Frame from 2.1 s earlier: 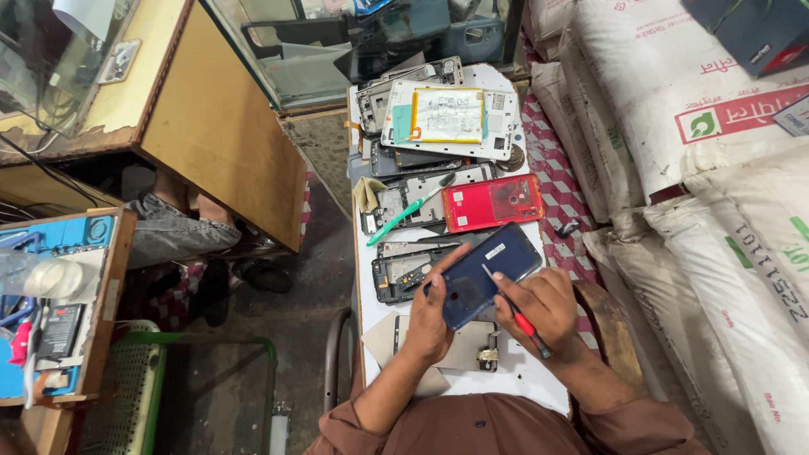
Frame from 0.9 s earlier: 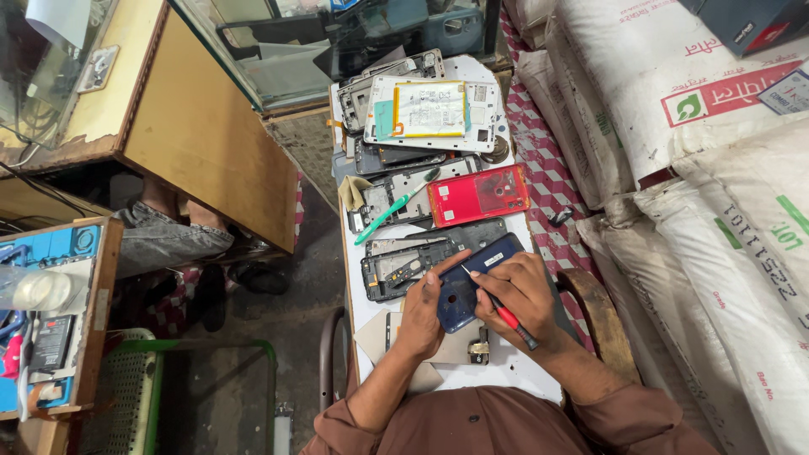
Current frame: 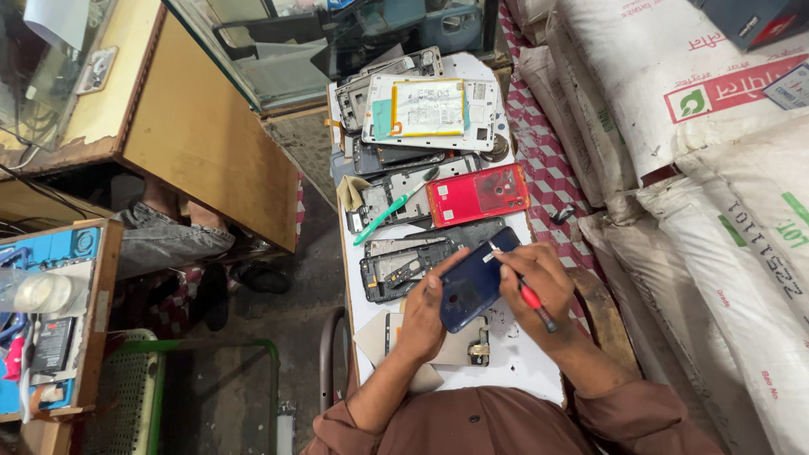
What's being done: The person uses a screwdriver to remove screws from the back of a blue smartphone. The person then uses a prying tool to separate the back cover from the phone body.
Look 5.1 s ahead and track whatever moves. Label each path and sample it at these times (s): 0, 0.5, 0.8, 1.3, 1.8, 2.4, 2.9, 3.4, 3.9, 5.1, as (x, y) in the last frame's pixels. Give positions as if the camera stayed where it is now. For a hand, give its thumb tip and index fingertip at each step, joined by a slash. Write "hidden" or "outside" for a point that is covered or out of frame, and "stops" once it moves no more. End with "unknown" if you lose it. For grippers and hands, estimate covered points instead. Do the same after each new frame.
red and black screwdriver: (527, 294) (494, 314) (498, 313) (498, 312) (494, 317) (496, 315) (501, 305) (498, 311) (498, 313) (503, 305)
right hand: (505, 268)/(502, 253) (466, 296)/(468, 287) (468, 293)/(469, 283) (470, 292)/(471, 284) (467, 298)/(466, 290) (468, 299)/(468, 290) (471, 289)/(472, 276) (470, 294)/(470, 284) (468, 300)/(468, 289) (473, 288)/(475, 277)

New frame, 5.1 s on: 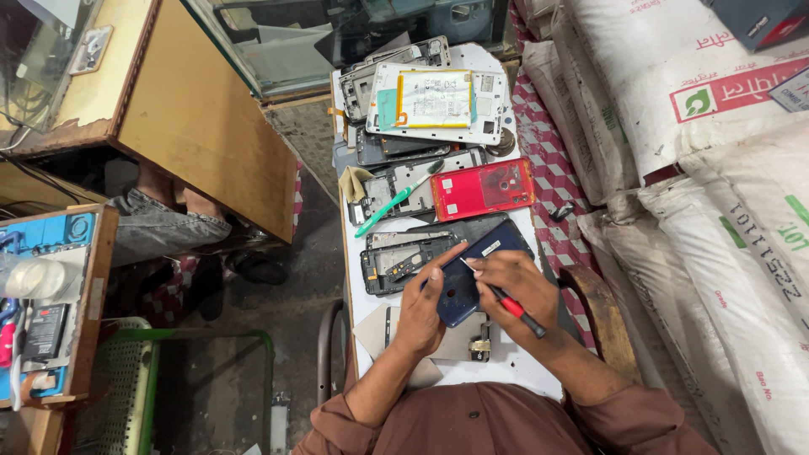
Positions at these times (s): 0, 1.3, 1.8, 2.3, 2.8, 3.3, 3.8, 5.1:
right hand: (478, 285)/(481, 274) (477, 293)/(477, 281) (480, 287)/(480, 276) (474, 290)/(475, 279) (474, 288)/(476, 279) (470, 300)/(470, 288) (482, 281)/(485, 268) (473, 288)/(476, 275)

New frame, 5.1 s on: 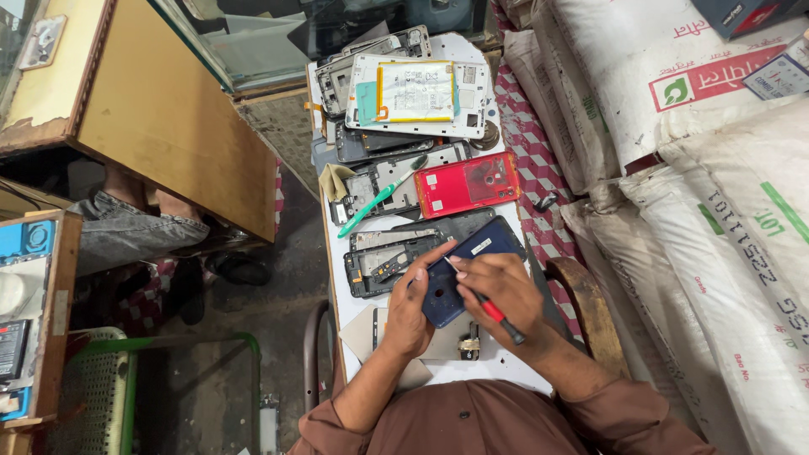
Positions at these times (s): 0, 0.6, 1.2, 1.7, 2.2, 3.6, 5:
red and black screwdriver: (489, 307) (504, 301) (489, 309) (498, 304) (495, 307) (496, 305) (492, 313)
right hand: (461, 286)/(463, 274) (475, 277)/(478, 265) (464, 288)/(466, 281) (470, 280)/(472, 271) (468, 285)/(468, 276) (466, 285)/(467, 275) (462, 293)/(464, 286)

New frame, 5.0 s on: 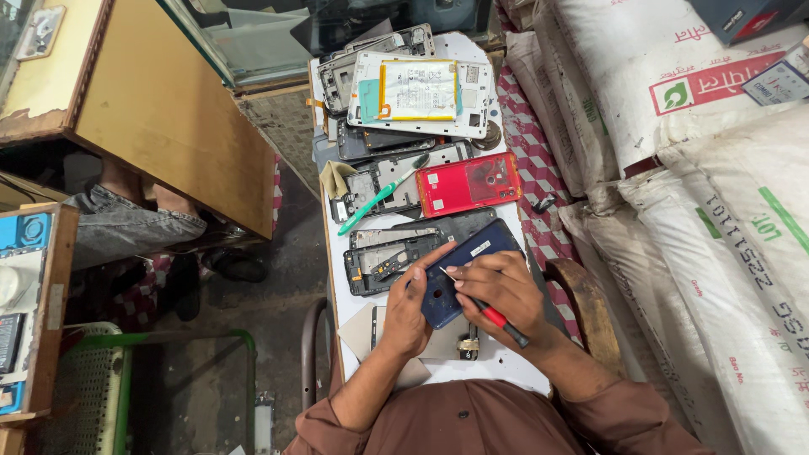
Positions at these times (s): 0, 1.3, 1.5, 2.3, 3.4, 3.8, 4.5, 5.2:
red and black screwdriver: (490, 313) (497, 302) (498, 301) (504, 310) (503, 307) (502, 304) stops
right hand: (461, 293)/(463, 286) (467, 279)/(469, 269) (469, 277)/(470, 267) (472, 287)/(476, 277) (474, 282)/(477, 273) (474, 278)/(474, 269) (478, 276)/(483, 261) (476, 275)/(480, 265)

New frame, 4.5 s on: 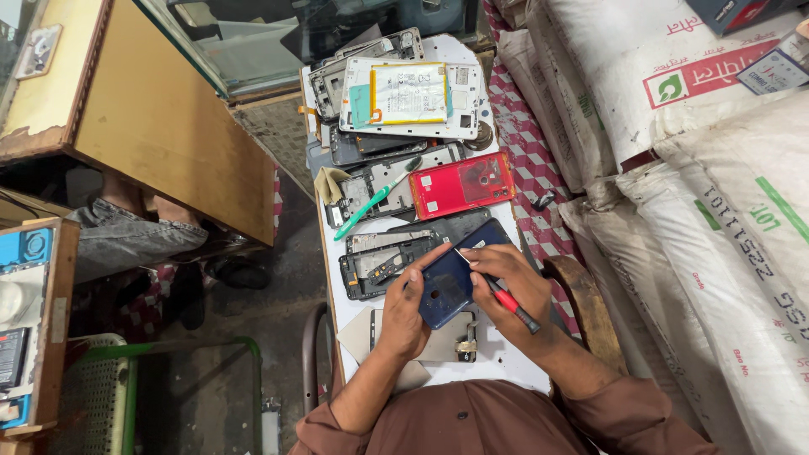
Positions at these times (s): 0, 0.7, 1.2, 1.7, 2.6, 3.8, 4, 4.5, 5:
red and black screwdriver: (503, 297) (500, 300) (504, 295) (514, 289) (509, 288) (509, 286) (515, 285) (508, 289) (504, 289)

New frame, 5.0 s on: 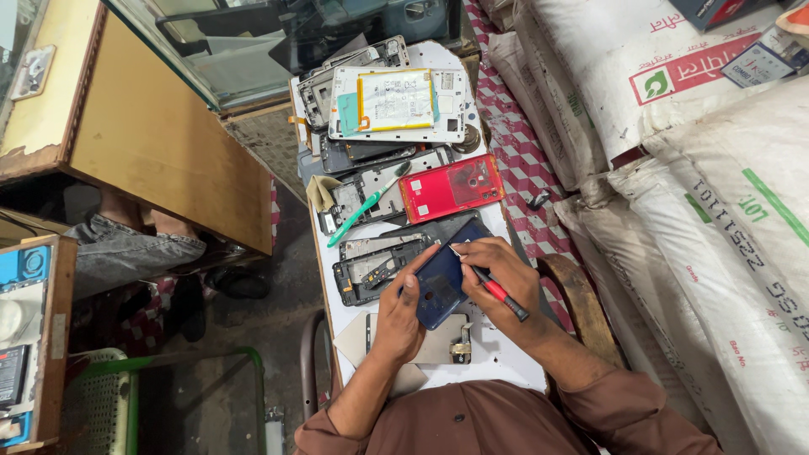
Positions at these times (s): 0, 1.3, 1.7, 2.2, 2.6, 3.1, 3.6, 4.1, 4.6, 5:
dark blue smartphone: (453, 273) (453, 270) (459, 274) (461, 278) (462, 282) (460, 285) (468, 293) (451, 283) (463, 290) (471, 283)
red and black screwdriver: (493, 288) (523, 271) (510, 273) (508, 276) (508, 276) (505, 272) (514, 281) (496, 267) (510, 277) (521, 272)
left hand: (407, 277)/(437, 251) (402, 269)/(436, 249) (414, 277)/(443, 254) (429, 288)/(449, 258) (434, 293)/(451, 261) (433, 297)/(451, 262) (441, 300)/(462, 265) (418, 283)/(443, 257) (432, 289)/(455, 266) (436, 283)/(458, 261)
right hand: (463, 269)/(467, 260) (498, 269)/(486, 244) (474, 256)/(484, 238) (470, 258)/(485, 247) (472, 255)/(486, 248) (471, 253)/(481, 247) (480, 262)/(494, 260) (470, 251)/(475, 247) (487, 266)/(491, 263) (496, 258)/(505, 253)

